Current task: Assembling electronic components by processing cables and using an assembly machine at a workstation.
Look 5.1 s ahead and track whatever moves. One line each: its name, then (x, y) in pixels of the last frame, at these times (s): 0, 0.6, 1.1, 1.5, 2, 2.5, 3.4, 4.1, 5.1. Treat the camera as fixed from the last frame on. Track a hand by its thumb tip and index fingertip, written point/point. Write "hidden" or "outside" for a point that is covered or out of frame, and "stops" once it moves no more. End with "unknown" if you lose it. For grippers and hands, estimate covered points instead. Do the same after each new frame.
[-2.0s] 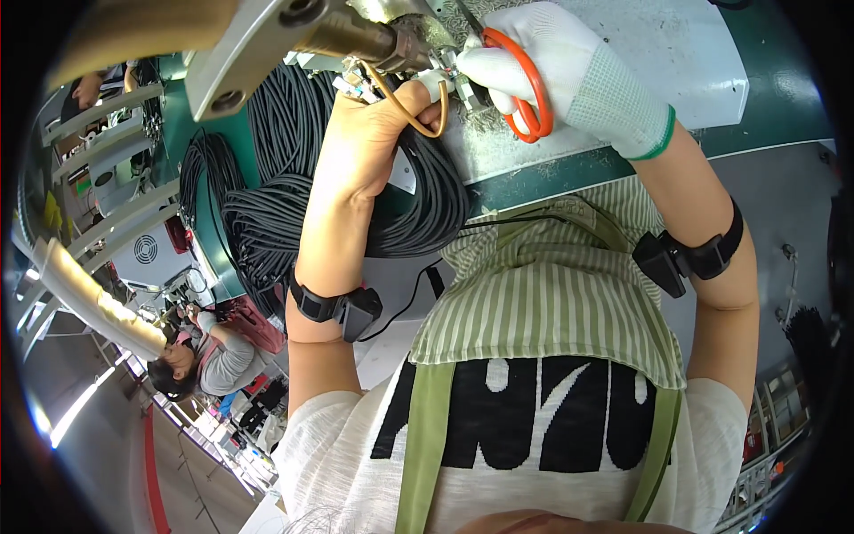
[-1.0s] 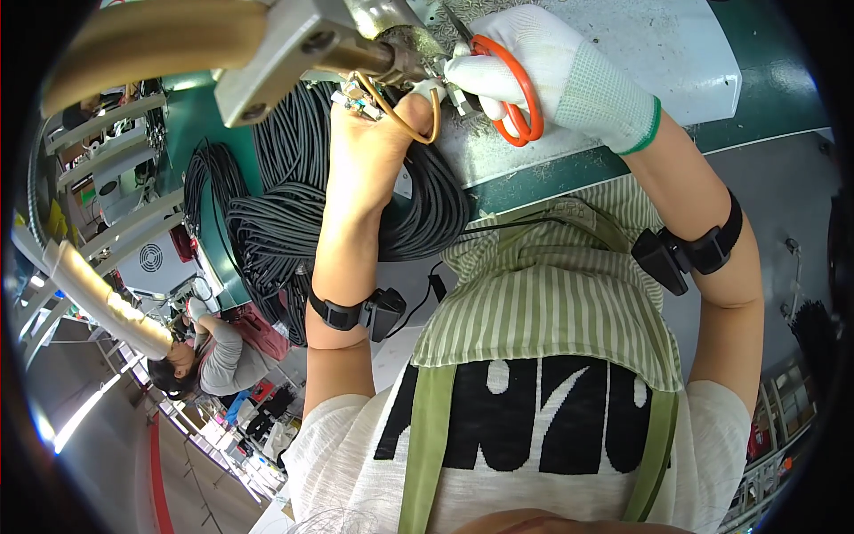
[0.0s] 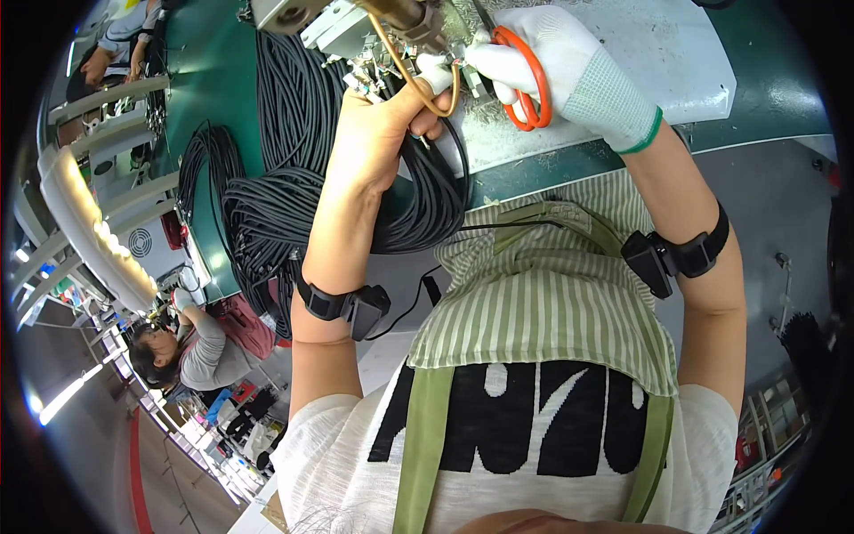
orange-handled scissors: (515, 63) (517, 64) (517, 59) (507, 236) (582, 186) (578, 249) (566, 230) (548, 208) (519, 69)
bundle of black cables with metal connectors: (430, 194) (432, 184) (434, 191) (427, 229) (458, 219) (474, 198) (461, 176) (442, 172) (428, 190)
left hand: (436, 78)/(438, 85) (444, 85)/(435, 71) (423, 78)/(428, 79) (403, 141)/(422, 139) (516, 237)/(506, 193) (529, 225)/(522, 200) (523, 199)/(513, 173) (509, 181)/(495, 147) (436, 82)/(436, 81)
right hand: (469, 53)/(496, 74) (472, 58)/(486, 85) (482, 74)/(488, 64) (483, 209)/(503, 179) (550, 181)/(552, 196) (560, 224)/(560, 208) (595, 212)/(588, 187) (550, 195)/(553, 172) (481, 68)/(501, 81)

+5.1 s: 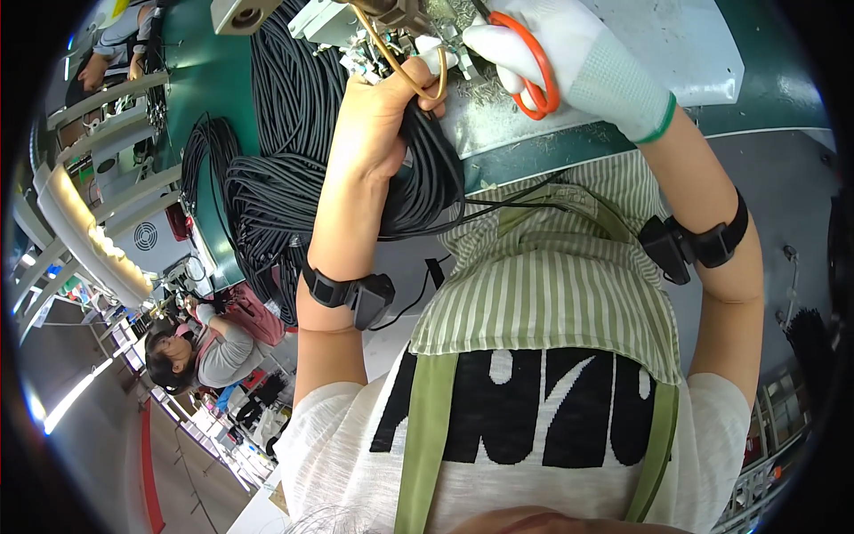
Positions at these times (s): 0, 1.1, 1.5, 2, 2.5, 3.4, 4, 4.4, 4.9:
orange-handled scissors: (515, 47) (517, 32) (588, 130) (586, 163) (607, 202) (579, 212) (567, 181) (554, 198) (555, 207)
bundle of black cables with metal connectors: (427, 174) (433, 160) (411, 149) (447, 178) (444, 171) (416, 178) (414, 171) (413, 171) (411, 163)
left hand: (431, 64)/(431, 63) (447, 55)/(435, 42) (454, 159)/(462, 151) (506, 200)/(509, 178) (515, 178)/(494, 152) (493, 166)/(463, 126) (482, 171)/(462, 121) (489, 166)/(462, 118) (486, 158)/(468, 131)
right hand: (475, 47)/(497, 60) (472, 26)/(497, 56) (549, 112)/(574, 108) (556, 182)/(573, 167) (583, 183)/(585, 140) (559, 204)/(556, 185) (556, 175)/(561, 142) (546, 196)/(554, 175) (529, 210)/(528, 187)

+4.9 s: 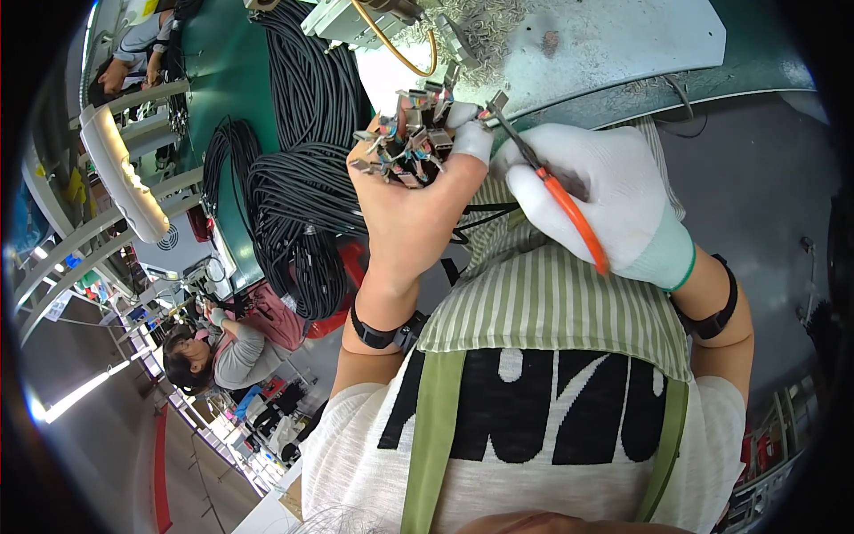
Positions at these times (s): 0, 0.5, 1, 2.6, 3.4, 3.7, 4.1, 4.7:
orange-handled scissors: (550, 183) (543, 169) (506, 35) (501, 19) (510, 16) (513, 15) (602, 95) (571, 169)
bundle of black cables with metal connectors: (411, 144) (402, 130) (423, 169) (434, 163) (440, 155) (440, 159) (398, 130) (418, 142)
left hand: (480, 138)/(462, 114) (460, 128)/(456, 127) (434, 52)/(428, 67) (443, 44)/(442, 55) (444, 45)/(447, 59) (443, 47)/(446, 59) (424, 129)/(436, 129) (488, 147)/(472, 119)
right hand: (523, 186)/(522, 165) (511, 164)/(516, 159) (474, 26)/(499, 49) (455, 18)/(481, 40) unknown

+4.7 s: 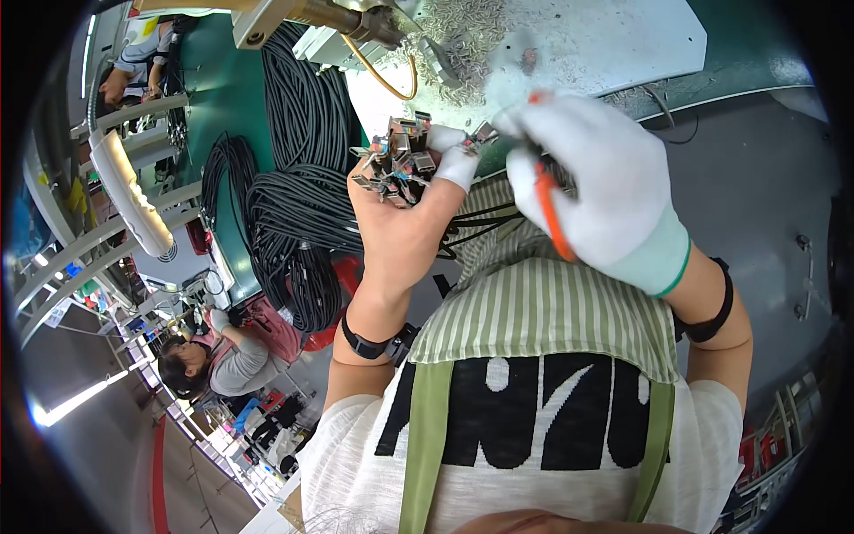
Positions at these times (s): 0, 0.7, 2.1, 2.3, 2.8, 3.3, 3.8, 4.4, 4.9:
orange-handled scissors: (544, 184) (524, 186) (519, 188) (573, 172) (679, 161) (522, 219) (513, 220) (570, 146) (526, 85)
bundle of black cables with metal connectors: (403, 163) (412, 164) (411, 151) (419, 153) (422, 163) (394, 192) (417, 196) (396, 194) (410, 202)
left hand: (468, 166)/(453, 140) (472, 166)/(449, 135) (469, 153)/(463, 145) (472, 159)/(469, 150) (473, 179)/(469, 163) (456, 190)/(446, 172) (461, 200)/(454, 177) (448, 187)/(440, 174) (408, 118)/(409, 123)
right hand: (520, 148)/(524, 126) (513, 182)/(513, 159) (522, 171)/(519, 142) (544, 164)/(545, 149) (631, 148)/(616, 109) (522, 202)/(502, 160) (502, 204)/(491, 180) (535, 155)/(513, 127) (490, 82)/(499, 102)

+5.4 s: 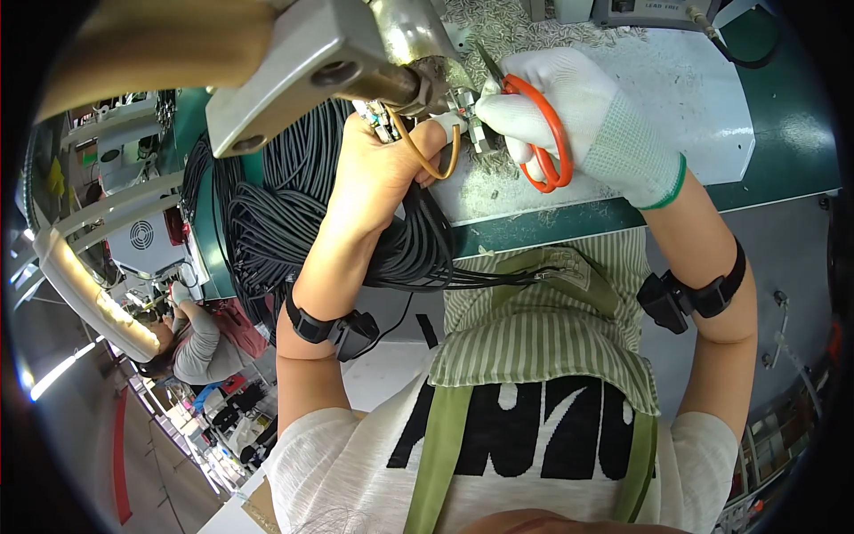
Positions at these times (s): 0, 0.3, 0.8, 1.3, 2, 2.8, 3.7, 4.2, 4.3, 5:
orange-handled scissors: (524, 107) (510, 107) (517, 105) (513, 106) (559, 263) (606, 333) (572, 302) (633, 331) (591, 317) (584, 252)
bundle of black cables with metal connectors: (419, 238) (420, 238) (422, 242) (422, 243) (460, 285) (495, 332) (453, 262) (430, 251) (437, 253) (408, 196)
left hand: (443, 127)/(439, 136) (444, 131)/(443, 133) (445, 132)/(439, 123) (442, 131)/(443, 134) (509, 297)/(507, 270) (499, 327)/(540, 315) (512, 267)/(501, 249) (488, 235)/(475, 206) (507, 250)/(493, 222) (470, 206)/(464, 194)
right hand: (478, 113)/(511, 130) (472, 119)/(494, 127) (480, 122)/(500, 129) (475, 119)/(491, 129) (530, 261)/(537, 247) (574, 333)/(577, 346) (576, 275)/(582, 259) (578, 321)/(580, 291) (582, 274)/(588, 241) (545, 246)/(553, 239)

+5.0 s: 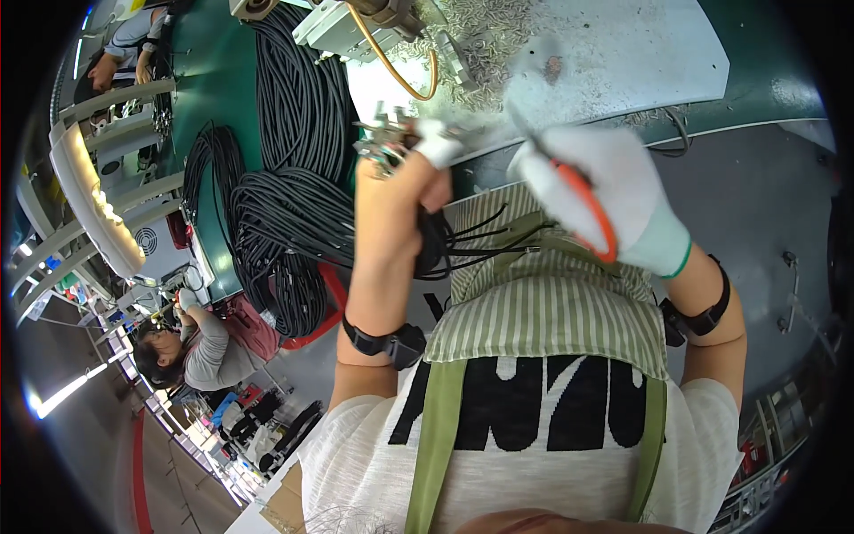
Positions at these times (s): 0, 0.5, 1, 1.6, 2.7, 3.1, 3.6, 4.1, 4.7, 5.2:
orange-handled scissors: (567, 180) (494, 53) (489, 61) (487, 57) (522, 224) (510, 189) (498, 204) (615, 234) (530, 223) (533, 225)
bundle of black cables with metal connectors: (392, 147) (414, 189) (412, 193) (413, 195) (410, 235) (397, 183) (366, 197) (354, 248) (412, 203) (410, 189)
left hand: (451, 150)/(445, 141) (421, 77)/(420, 80) (425, 89)/(420, 78) (417, 84)/(423, 81) (384, 148)/(395, 139) (439, 175)/(442, 170) (401, 190)/(416, 173) (401, 232)/(396, 209) (466, 221)/(474, 203) (472, 195)/(457, 172)
right hand: (526, 176)/(535, 173) (451, 54)/(474, 70) (454, 66)/(473, 85) (455, 63)/(478, 77) (514, 202)/(508, 183) (486, 184)/(495, 152) (472, 201)/(479, 200) (569, 217)/(581, 248) (498, 225)/(510, 192) (543, 202)/(541, 178)

